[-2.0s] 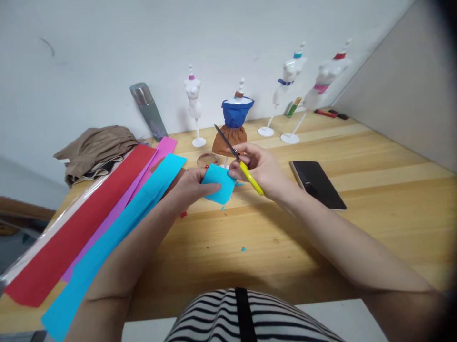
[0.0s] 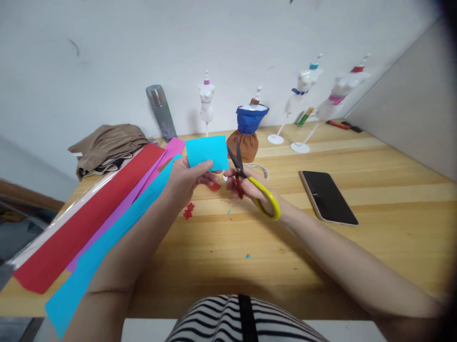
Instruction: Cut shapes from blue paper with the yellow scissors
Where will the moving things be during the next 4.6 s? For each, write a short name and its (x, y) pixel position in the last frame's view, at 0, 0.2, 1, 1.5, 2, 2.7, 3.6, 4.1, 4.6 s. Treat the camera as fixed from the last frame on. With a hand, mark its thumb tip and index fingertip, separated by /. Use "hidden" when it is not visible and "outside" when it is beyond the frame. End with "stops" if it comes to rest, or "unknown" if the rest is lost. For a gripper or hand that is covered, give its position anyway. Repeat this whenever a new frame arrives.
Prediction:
yellow-handled scissors: (246, 178) (244, 185) (239, 189) stops
right hand: (237, 181)/(225, 176) (230, 191)/(220, 184) (222, 197)/(220, 193) (224, 193)/(229, 199) (228, 191)/(227, 198) (225, 193)/(225, 196) (228, 191)/(225, 197) (228, 192)/(223, 196) (224, 196)/(228, 199)

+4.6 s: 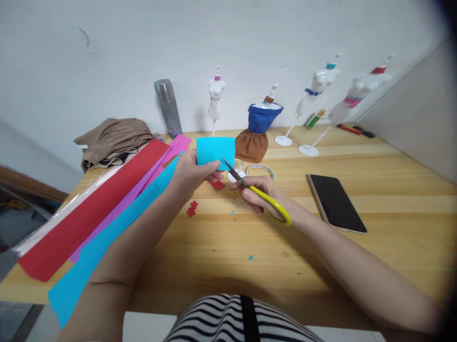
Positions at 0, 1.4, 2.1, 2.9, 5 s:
right hand: (232, 195)/(234, 198) (239, 191)/(250, 201) (233, 196)/(252, 202) unknown

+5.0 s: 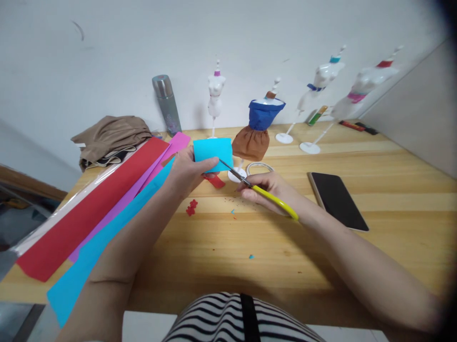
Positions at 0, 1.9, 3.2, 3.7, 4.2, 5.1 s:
small blue paper piece: (214, 154) (212, 153) hidden hidden (211, 151) (229, 170)
yellow-handled scissors: hidden (254, 187) (253, 185) (252, 186) (253, 183) (274, 169)

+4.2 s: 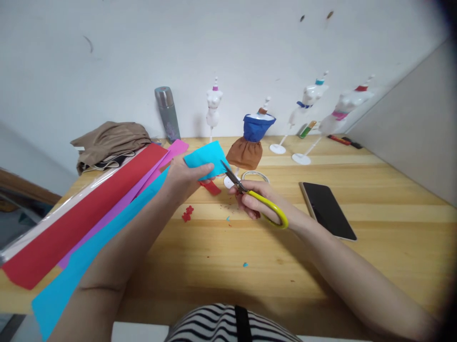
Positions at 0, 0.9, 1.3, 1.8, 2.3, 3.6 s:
small blue paper piece: (208, 160) (225, 177) (232, 185) (231, 186) (232, 186) (235, 187)
yellow-handled scissors: (247, 191) (267, 178) (263, 179) (256, 184) (255, 186) (261, 186)
right hand: (232, 198)/(231, 198) (242, 180)/(243, 175) (237, 188)/(241, 174) (232, 194)/(232, 175) stops

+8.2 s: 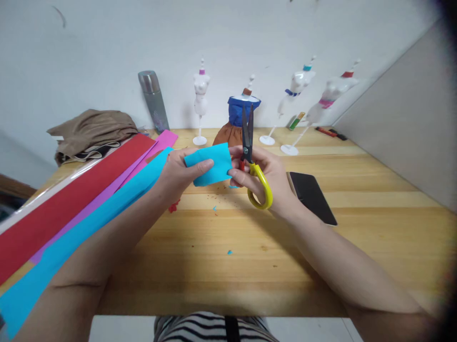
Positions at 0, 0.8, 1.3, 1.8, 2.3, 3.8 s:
small blue paper piece: (211, 164) (210, 161) (216, 169) (217, 166) (196, 143) (199, 147)
yellow-handled scissors: (251, 163) (258, 163) (244, 168) (249, 165) (250, 178) (239, 186)
left hand: (220, 164)/(208, 168) (221, 168)/(212, 165) (230, 178)/(215, 175) (226, 168)/(220, 173) (203, 147)/(198, 155) (206, 152)/(200, 159)
right hand: (219, 175)/(227, 155) (227, 166)/(233, 152) (218, 180)/(224, 158) (218, 176)/(229, 157) (227, 195)/(227, 182) (218, 198)/(209, 177)

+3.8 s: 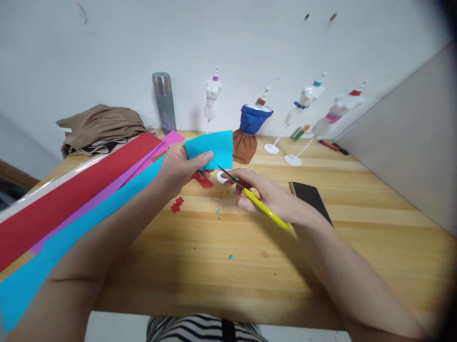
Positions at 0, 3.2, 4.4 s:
right hand: (227, 201)/(217, 180) (234, 192)/(215, 188) unknown

